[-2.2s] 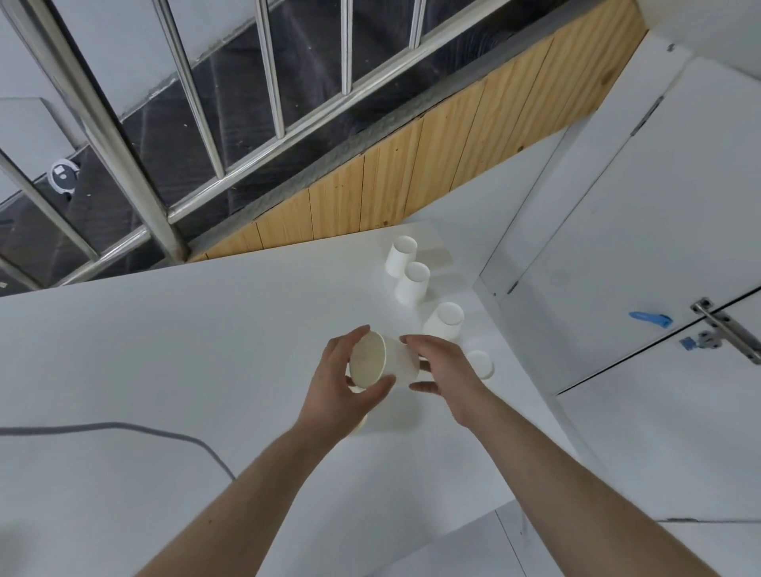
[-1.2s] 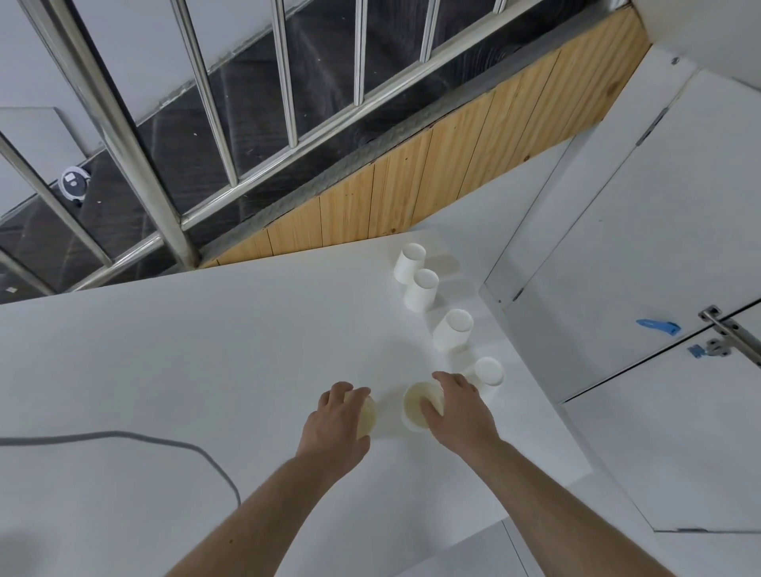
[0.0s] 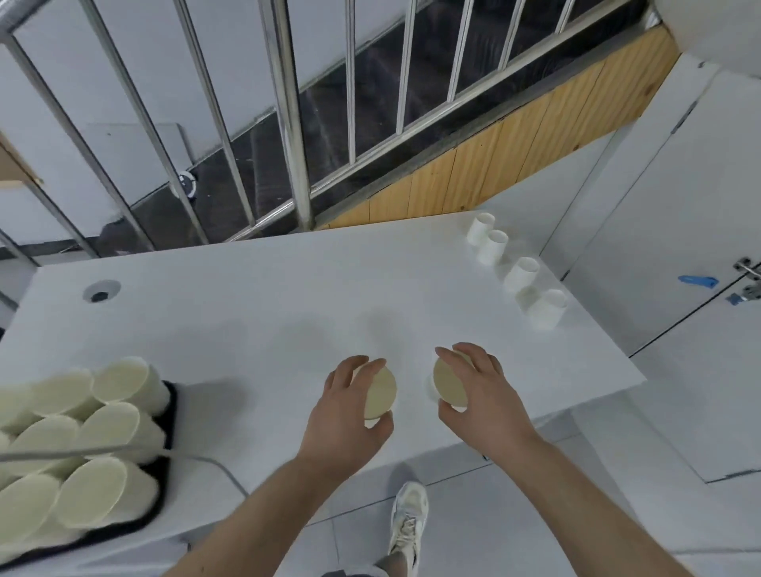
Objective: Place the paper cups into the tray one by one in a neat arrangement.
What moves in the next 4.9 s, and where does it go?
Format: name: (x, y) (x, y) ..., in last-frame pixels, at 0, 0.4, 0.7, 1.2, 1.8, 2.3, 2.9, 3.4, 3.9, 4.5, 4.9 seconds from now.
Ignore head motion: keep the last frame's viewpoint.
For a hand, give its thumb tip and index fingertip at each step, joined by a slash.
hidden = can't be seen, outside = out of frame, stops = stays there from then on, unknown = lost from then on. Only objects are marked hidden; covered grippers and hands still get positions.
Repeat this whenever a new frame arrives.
white paper cup: (448, 381) (335, 437) (218, 434) (93, 375) (100, 375) (108, 385) (117, 384) (117, 384) (117, 384) hidden hidden
white paper cup: (378, 391) (204, 488) (41, 486) outside (35, 385) (57, 392) (59, 396) (59, 396) (59, 396) hidden hidden
left hand: (387, 409)/(382, 354) (249, 492)/(243, 419) (109, 487)/(99, 416) (6, 399)/outside (61, 399)/(56, 350) (72, 400)/(68, 357) (69, 400)/(62, 351) (229, 425)/(224, 367) (408, 430)/(404, 375) (490, 323)/(483, 293) (495, 304)/(488, 278)
right hand: (444, 396)/(438, 344) (323, 460)/(316, 392) (201, 457)/(197, 388) (69, 394)/(72, 335) (81, 385)/(88, 338) (86, 393)/(105, 350) (95, 390)/(110, 339) (274, 411)/(280, 355) (469, 425)/(470, 374) (529, 331)/(529, 303) (544, 308)/(547, 283)

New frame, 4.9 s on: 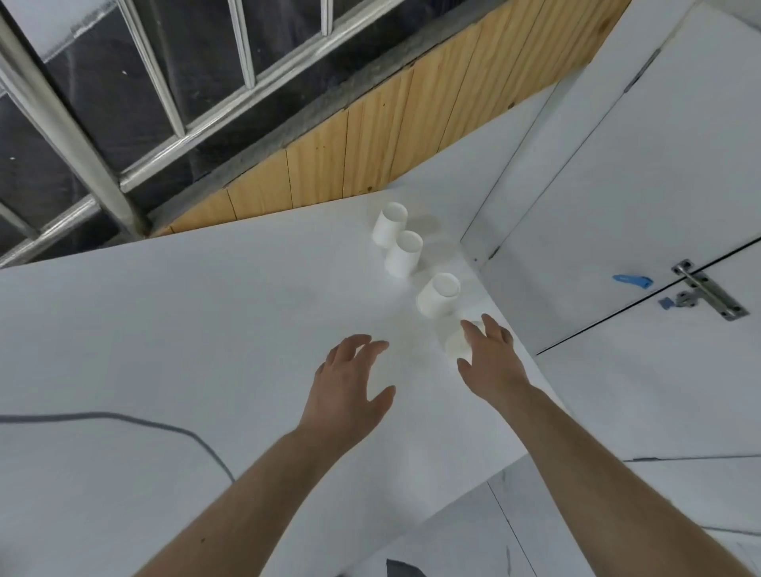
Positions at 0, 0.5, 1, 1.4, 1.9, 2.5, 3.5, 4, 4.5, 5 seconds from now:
white paper cup: (464, 339) (440, 333) (374, 338) (347, 354) (347, 341) hidden (341, 351) (310, 399) outside outside
white paper cup: (438, 295) (438, 295) (438, 295) (432, 298) (405, 303) (382, 326) (408, 351) (384, 374) (278, 562) outside
left hand: (391, 384)/(384, 338) (402, 363)/(384, 317) (391, 349)/(377, 295) (348, 366)/(347, 320) (381, 341)/(348, 291) (392, 343)/(374, 289) (346, 366)/(339, 317) (317, 420)/(307, 355) outside outside
right hand: (463, 356)/(468, 316) (451, 325)/(450, 304) (424, 317)/(421, 305) (434, 305)/(435, 272) (422, 286)/(417, 271) (395, 303)/(392, 300) (391, 365)/(407, 318) (380, 396)/(370, 342) outside/(239, 537) outside

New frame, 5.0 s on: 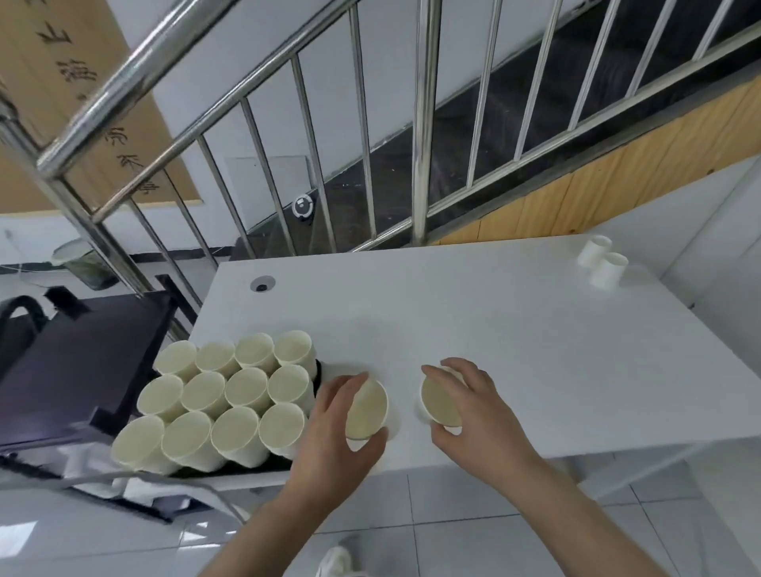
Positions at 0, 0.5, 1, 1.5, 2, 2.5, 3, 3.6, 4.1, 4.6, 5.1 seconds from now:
white paper cup: (366, 410) (227, 406) (237, 418) (245, 430) (250, 433) (233, 434) (233, 434) hidden hidden hidden hidden
white paper cup: (439, 400) (279, 397) (267, 415) (270, 429) (273, 431) (284, 426) (284, 426) hidden hidden hidden hidden
left hand: (387, 432)/(372, 376) (234, 426)/(217, 370) (233, 431)/(226, 377) (237, 439)/(236, 390) (237, 441)/(237, 394) (299, 409)/(297, 372) (466, 421)/(464, 382) (540, 340)/(536, 314) (554, 293)/(548, 274) (565, 291)/(561, 273) (564, 293)/(560, 276)
right hand: (433, 415)/(421, 361) (278, 415)/(262, 365) (265, 426)/(255, 381) (267, 439)/(264, 395) (268, 440)/(265, 399) (312, 412)/(317, 369) (509, 425)/(510, 377) (578, 357)/(578, 326) (601, 283)/(606, 264) (605, 267)/(620, 256) (602, 262)/(616, 256)

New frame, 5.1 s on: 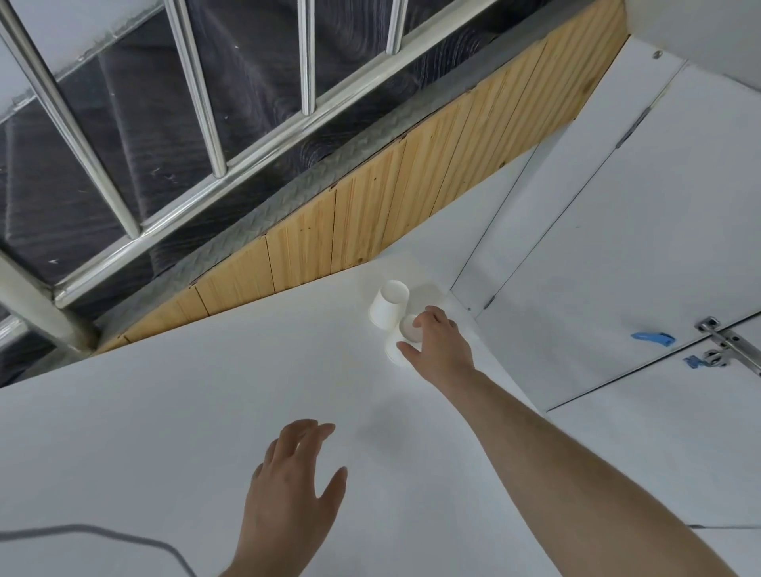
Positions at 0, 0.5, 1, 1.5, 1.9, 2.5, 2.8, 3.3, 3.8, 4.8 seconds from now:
white paper cup: (405, 339) (380, 367) (325, 421) (295, 447) (296, 447) (294, 449) (294, 449) (294, 447) (293, 446) outside
white paper cup: (388, 305) (388, 305) (388, 305) (388, 305) (381, 313) (333, 374) (325, 411) (357, 419) (361, 428) outside
left hand: (344, 470)/(334, 425) (354, 454)/(331, 403) (341, 433)/(310, 372) (301, 502)/(296, 425) (300, 484)/(297, 416) (339, 432)/(288, 359) (339, 439)/(308, 373) (348, 461)/(320, 395) (301, 467)/(303, 407) outside
right hand: (402, 341)/(419, 322) (394, 351)/(405, 346) (354, 389)/(340, 396) (380, 319)/(383, 281) (383, 311)/(380, 287) (356, 352)/(339, 347) (346, 372)/(336, 373) (381, 409)/(362, 389) (347, 437)/(363, 381) outside/(317, 576)

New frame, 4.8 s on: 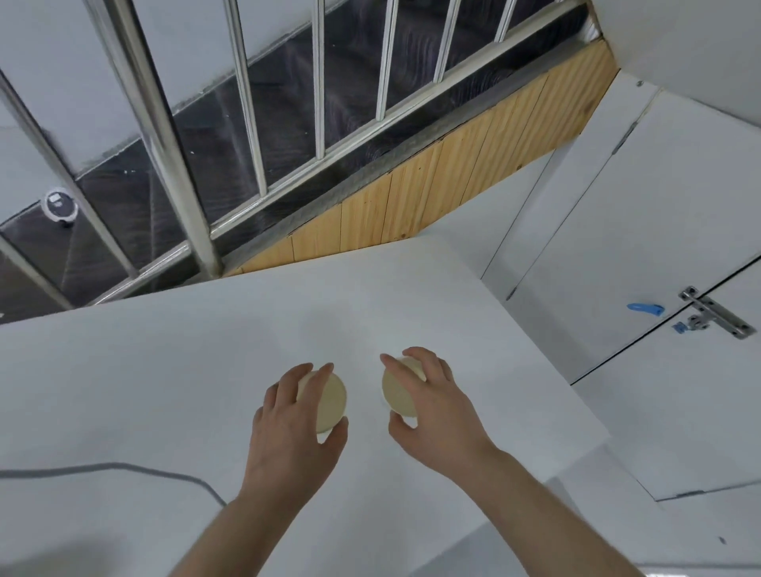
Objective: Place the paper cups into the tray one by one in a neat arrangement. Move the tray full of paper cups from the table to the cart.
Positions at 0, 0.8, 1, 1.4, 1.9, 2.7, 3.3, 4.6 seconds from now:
white paper cup: (327, 401) outside outside outside outside outside outside outside
white paper cup: (402, 387) outside outside outside outside outside outside outside
left hand: (343, 420)/(328, 363) outside outside outside outside outside outside outside
right hand: (393, 409)/(382, 350) outside outside outside outside outside outside outside

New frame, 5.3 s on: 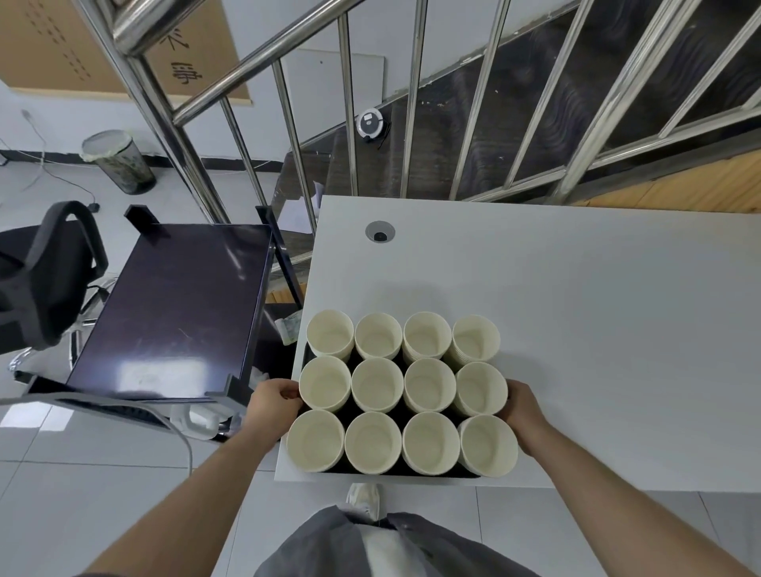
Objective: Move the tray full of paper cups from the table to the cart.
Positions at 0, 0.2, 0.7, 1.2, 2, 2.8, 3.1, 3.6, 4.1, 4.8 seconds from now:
white paper cup: (474, 340) (480, 336) (501, 306) (507, 290) (463, 346) (281, 375) (261, 336) (250, 319) (216, 353) (150, 358)
white paper cup: (427, 337) (432, 332) (446, 302) (446, 286) (391, 354) (192, 369) (178, 328) (175, 297) (156, 306) (115, 292)
white paper cup: (430, 443) (436, 439) (455, 422) (453, 419) (408, 547) outside (75, 503) (48, 434) outside outside
white paper cup: (487, 445) (495, 442) (521, 424) (529, 421) (501, 507) (256, 554) (230, 496) (191, 463) (110, 474) (36, 439)
white paper cup: (377, 384) (381, 378) (387, 354) (382, 342) (321, 433) (104, 435) (89, 390) (92, 336) (80, 314) (75, 277)
white paper cup: (429, 384) (434, 379) (449, 355) (450, 344) (400, 424) (179, 446) (165, 398) (150, 358) (112, 355) (70, 325)
black tray: (400, 406) (404, 402) (415, 382) (413, 373) (358, 480) (87, 494) (80, 436) (69, 376) (36, 351) (18, 300)
left hand: (305, 403)/(312, 392) (306, 400)/(317, 395) (307, 384)/(319, 385) (296, 372)/(309, 368) (225, 487)/(232, 493) (4, 465)/(2, 468) outside (19, 338)/(7, 347) (24, 294)/(17, 295) (50, 237)/(37, 237)
right hand: (468, 414)/(476, 398) (478, 412)/(481, 399) (504, 394)/(507, 387) (511, 382)/(517, 382) (481, 460)/(486, 455) (241, 505)/(257, 508) (231, 448)/(249, 442) (185, 418)/(212, 424) (129, 432)/(131, 434) (71, 410)/(41, 410)

